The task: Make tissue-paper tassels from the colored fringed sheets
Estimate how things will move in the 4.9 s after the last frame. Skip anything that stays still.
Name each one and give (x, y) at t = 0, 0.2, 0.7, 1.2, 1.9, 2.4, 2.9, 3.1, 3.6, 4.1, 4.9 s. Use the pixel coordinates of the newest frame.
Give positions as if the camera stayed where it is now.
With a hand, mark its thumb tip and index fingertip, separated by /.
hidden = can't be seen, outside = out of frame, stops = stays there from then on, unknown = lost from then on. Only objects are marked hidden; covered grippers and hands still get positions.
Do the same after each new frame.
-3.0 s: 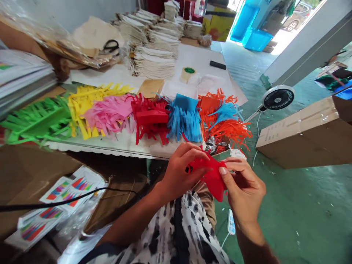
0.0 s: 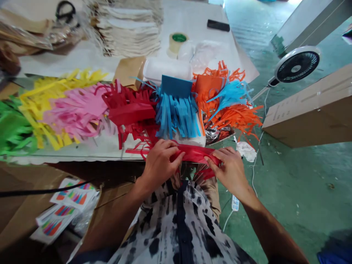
red fringed tissue sheet: (193, 153) (194, 153) (192, 153) (191, 152) (199, 154) (195, 154) (201, 152) (201, 150) (195, 155) (192, 153) (192, 154)
left hand: (183, 151)/(179, 157) (184, 150)/(179, 156) (183, 158)/(181, 157) (178, 146)/(173, 152) (198, 174)/(200, 156) (181, 167)/(188, 159) (199, 169)/(201, 157) (195, 168)/(200, 154) (190, 163)/(193, 159) (180, 149)/(176, 153) (168, 157)/(177, 158)
right hand: (206, 158)/(211, 162) (206, 156)/(211, 160) (206, 156)/(209, 158) (204, 154)/(209, 159) (212, 148)/(214, 149) (208, 169)/(203, 157) (206, 166)/(202, 156) (203, 165)/(199, 153) (201, 163)/(200, 161) (204, 154)/(209, 158) (217, 166)/(208, 159)

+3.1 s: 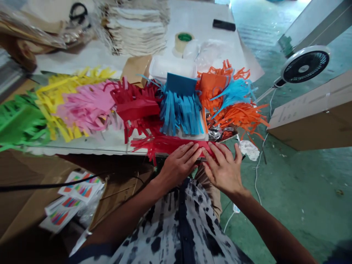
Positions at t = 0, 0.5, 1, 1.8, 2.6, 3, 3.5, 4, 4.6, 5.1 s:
red fringed tissue sheet: (203, 147) (198, 151) (195, 149) (194, 150) (198, 149) (197, 149) (196, 149) (198, 149) stops
left hand: (197, 164)/(202, 151) (192, 159)/(195, 156) (182, 146)/(179, 149) (171, 153)/(180, 154) (196, 154)/(195, 151) (189, 150)/(188, 151) (185, 145)/(179, 145) (192, 153)/(196, 151) (196, 151)/(194, 152) (193, 146)/(190, 146)
right hand: (205, 162)/(202, 150) (203, 160)/(202, 158) (206, 151)/(211, 156) (219, 163)/(210, 156) (205, 155)/(202, 153) (207, 153)/(207, 153) (209, 151)/(211, 154) (206, 158)/(198, 154) (207, 153)/(207, 152) (206, 148)/(208, 150)

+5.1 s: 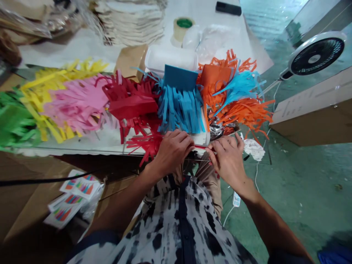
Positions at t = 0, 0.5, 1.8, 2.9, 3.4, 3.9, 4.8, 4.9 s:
red fringed tissue sheet: (200, 147) (198, 146) (189, 187) (173, 160) (163, 160) (157, 163) (175, 164) (175, 164)
left hand: (194, 146)/(191, 146) (186, 141)/(190, 137) (212, 174)/(209, 167) (188, 136)/(185, 138) (175, 132)/(174, 135) (162, 131)/(163, 131) (196, 163)/(191, 161) (198, 164)/(187, 158)
right hand: (208, 148)/(210, 149) (213, 146)/(215, 147) (211, 152)/(203, 149) (184, 51)/(184, 55) (180, 72)/(182, 70) (179, 52)/(180, 56) (193, 159)/(195, 160) (195, 159)/(196, 160)

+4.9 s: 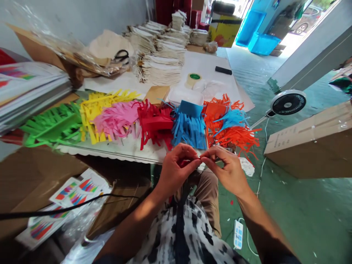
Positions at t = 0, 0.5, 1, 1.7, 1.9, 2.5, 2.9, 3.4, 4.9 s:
red fringed tissue sheet: (186, 164) (187, 180) (191, 174) (200, 166) (202, 172) (218, 135) (247, 80) (223, 110) (223, 110)
red fringed tissue sheet: (157, 124) (157, 124) (157, 124) (157, 124) (157, 124) (157, 124) (157, 124) (157, 124) (208, 79)
left hand: (204, 161)/(196, 158) (205, 159)/(197, 158) (209, 160)/(205, 162) (215, 165)/(213, 163) (217, 161)/(212, 170) (207, 140)/(206, 139) (221, 129)/(222, 124) (214, 144)/(215, 143) (146, 126)/(138, 101)
right hand: (201, 159)/(202, 160) (204, 160)/(204, 162) (208, 160)/(208, 162) (220, 161)/(218, 164) (219, 159)/(218, 164) (232, 118)/(234, 123) (244, 88)/(240, 89) (215, 129)/(215, 129) (243, 82)/(245, 82)

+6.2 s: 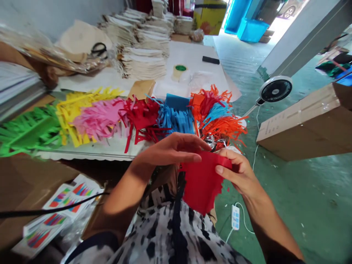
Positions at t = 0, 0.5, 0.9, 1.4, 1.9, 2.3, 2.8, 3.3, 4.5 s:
red fringed tissue sheet: (202, 178) (187, 153) (196, 153) (192, 150) (192, 149) (195, 150) (197, 148) (187, 149) (197, 153)
left hand: (204, 161)/(210, 151) (174, 136)/(167, 125) (194, 164)/(201, 152) (185, 154)/(187, 153) (183, 146)/(180, 150) (189, 147)/(193, 142) (190, 158)/(197, 157) (169, 149)/(170, 153) (188, 157)/(190, 155)
right hand: (214, 168)/(221, 170) (199, 145)/(200, 141) (202, 147)/(204, 138) (203, 154)/(203, 158) (202, 148)/(205, 150) (201, 148)/(206, 149) (203, 163)/(198, 154) (203, 159)/(203, 152) (207, 159)/(205, 159)

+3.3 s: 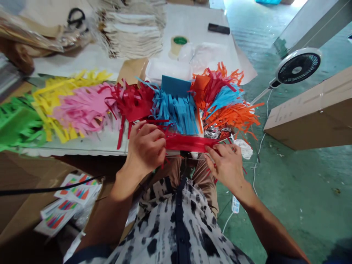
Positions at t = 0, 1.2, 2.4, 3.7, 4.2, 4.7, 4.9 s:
red fringed tissue sheet: (188, 144) (199, 148) (195, 148) (194, 154) (195, 152) (196, 152) (191, 151)
left hand: (166, 145)/(168, 149) (189, 153)/(191, 151) (191, 148)/(195, 145) (187, 159)/(188, 154) (186, 148)/(181, 150) (189, 153)/(194, 152) (171, 148)/(175, 151)
right hand: (206, 155)/(206, 147) (211, 156)/(209, 155) (203, 153)/(198, 147) (205, 160)/(202, 158) (206, 152)/(208, 156) (204, 160)/(197, 156) (211, 160)/(205, 156)

